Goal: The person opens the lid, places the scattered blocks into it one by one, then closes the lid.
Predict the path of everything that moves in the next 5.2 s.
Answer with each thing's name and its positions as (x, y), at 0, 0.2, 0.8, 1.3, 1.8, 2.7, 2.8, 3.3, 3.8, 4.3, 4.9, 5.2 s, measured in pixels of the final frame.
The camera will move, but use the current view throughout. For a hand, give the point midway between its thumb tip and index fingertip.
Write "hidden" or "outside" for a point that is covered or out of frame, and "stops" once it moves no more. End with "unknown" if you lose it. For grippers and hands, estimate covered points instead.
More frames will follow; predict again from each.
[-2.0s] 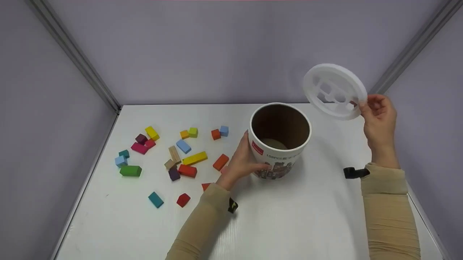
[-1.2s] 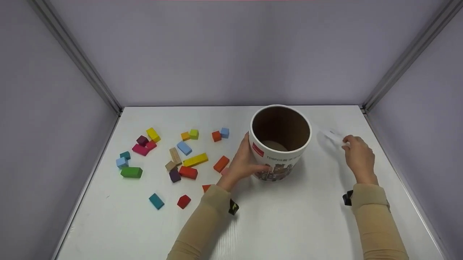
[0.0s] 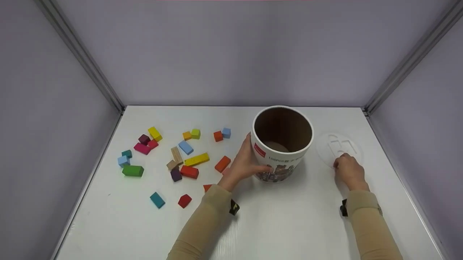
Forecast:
left hand: (264, 150) (264, 149) (264, 149) (264, 149) (264, 149) (264, 149) (264, 149) (264, 148) (261, 150) (233, 159) (227, 173) (231, 175)
right hand: (335, 168) (332, 161) (316, 128) (312, 124) (309, 128) (295, 149) (293, 150) stops

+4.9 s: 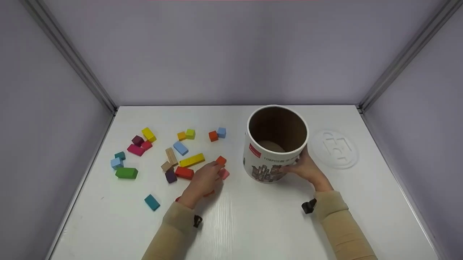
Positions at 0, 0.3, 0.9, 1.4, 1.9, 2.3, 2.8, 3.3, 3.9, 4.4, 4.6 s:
small pink cube: (225, 174) (226, 175) hidden hidden (234, 151) (252, 133) (275, 130) (274, 128) hidden hidden hidden
left hand: (223, 173) (227, 175) (227, 178) (226, 174) (235, 152) (251, 136) (273, 131) (272, 131) (248, 134) (220, 156) (220, 163)

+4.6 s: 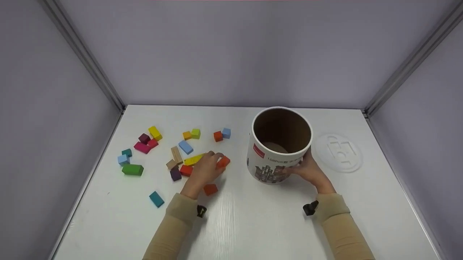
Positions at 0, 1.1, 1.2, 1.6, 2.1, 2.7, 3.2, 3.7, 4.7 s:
orange rectangular block: (223, 163) (224, 162) (224, 162) (224, 163) (224, 162) (230, 152) (241, 134) (263, 124) (269, 141)
left hand: (224, 163) (222, 164) (222, 166) (221, 169) (223, 168) (228, 156) (240, 138) (258, 128) (268, 128)

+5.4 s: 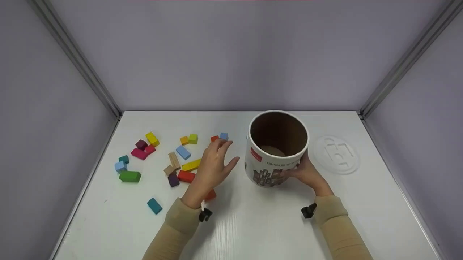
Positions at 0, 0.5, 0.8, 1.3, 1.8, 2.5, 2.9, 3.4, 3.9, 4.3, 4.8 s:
orange triangular block: (211, 195) (211, 195) (211, 195) (210, 194) (210, 193) (215, 175) (222, 153) (246, 136) (271, 135) (273, 136) hidden
left hand: (234, 150) (216, 171) (213, 184) (209, 195) (209, 193) (215, 178) (221, 155) (243, 138) (268, 136) (271, 137) (266, 137)

